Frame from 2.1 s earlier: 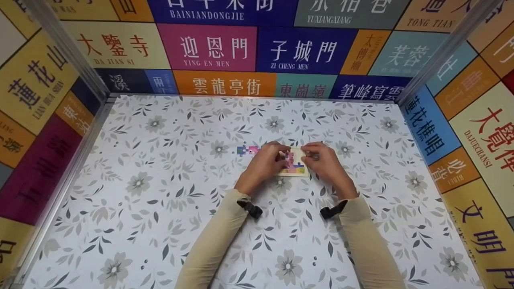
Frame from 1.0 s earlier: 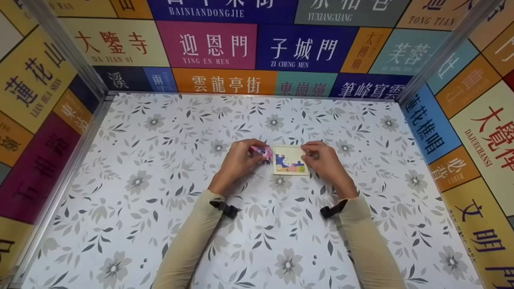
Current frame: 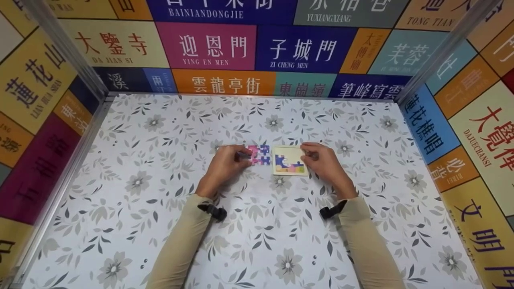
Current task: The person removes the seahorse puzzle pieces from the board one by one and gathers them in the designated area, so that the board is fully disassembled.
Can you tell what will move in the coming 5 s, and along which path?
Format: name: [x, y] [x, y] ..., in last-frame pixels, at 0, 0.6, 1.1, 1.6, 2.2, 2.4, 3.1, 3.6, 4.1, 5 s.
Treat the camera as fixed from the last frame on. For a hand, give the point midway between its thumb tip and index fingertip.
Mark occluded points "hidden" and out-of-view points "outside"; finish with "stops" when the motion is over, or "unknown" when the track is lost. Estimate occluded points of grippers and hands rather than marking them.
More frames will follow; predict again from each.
left hand: [256, 155] [256, 157] [254, 158] [266, 154] [287, 156] stops

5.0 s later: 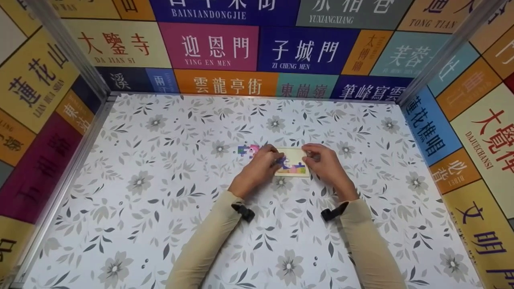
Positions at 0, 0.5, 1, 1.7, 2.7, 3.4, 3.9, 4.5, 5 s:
blue and white puzzle piece: [282, 161] [283, 161] [282, 161] [281, 160] [247, 156] [243, 159] stops
left hand: [288, 158] [288, 158] [285, 156] [287, 157] [256, 151] [246, 156] [247, 158] [247, 158] [268, 162]

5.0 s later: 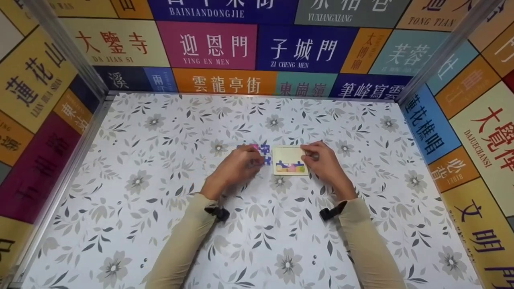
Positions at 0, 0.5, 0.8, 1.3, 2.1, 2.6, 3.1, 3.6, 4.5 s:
left hand: [267, 161] [299, 165] stops

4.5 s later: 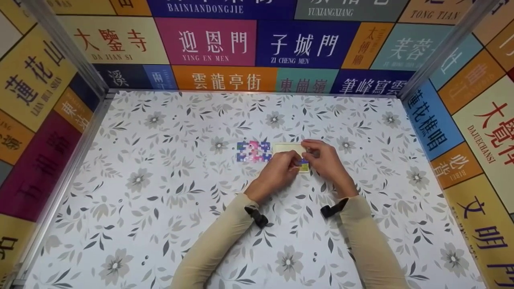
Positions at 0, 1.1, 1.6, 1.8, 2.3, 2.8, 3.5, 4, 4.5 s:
blue and green puzzle piece: [304, 165] [290, 161] [269, 161] [266, 163] [266, 167] [266, 167] [267, 167] [270, 166] hidden
left hand: [303, 161] [292, 158] [270, 159] [268, 162] [268, 167] [268, 166] [268, 164] [275, 161] [295, 161]

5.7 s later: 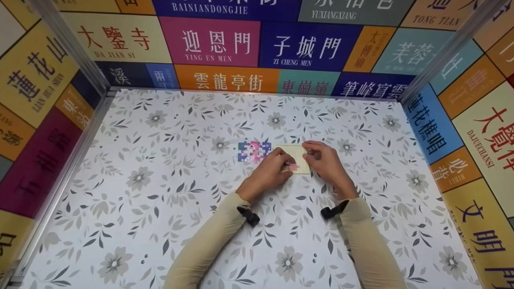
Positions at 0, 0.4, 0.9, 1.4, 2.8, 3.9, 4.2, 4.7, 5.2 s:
pink seahorse tail puzzle piece: [293, 167] [293, 166] [293, 166] [293, 167] [298, 170] [272, 161] [263, 162] [257, 166] [257, 168]
left hand: [297, 164] [298, 163] [298, 163] [299, 164] [303, 167] [277, 158] [269, 159] [261, 162] [260, 164]

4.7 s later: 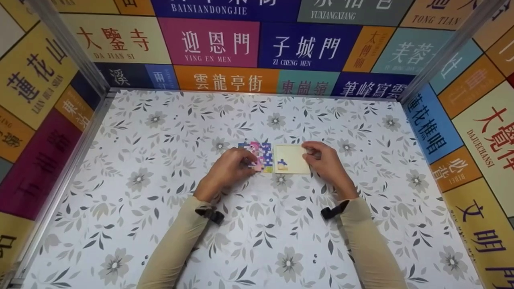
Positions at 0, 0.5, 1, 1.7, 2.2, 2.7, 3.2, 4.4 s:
left hand: [261, 163] [259, 165] [260, 164] [281, 162] [292, 160] stops

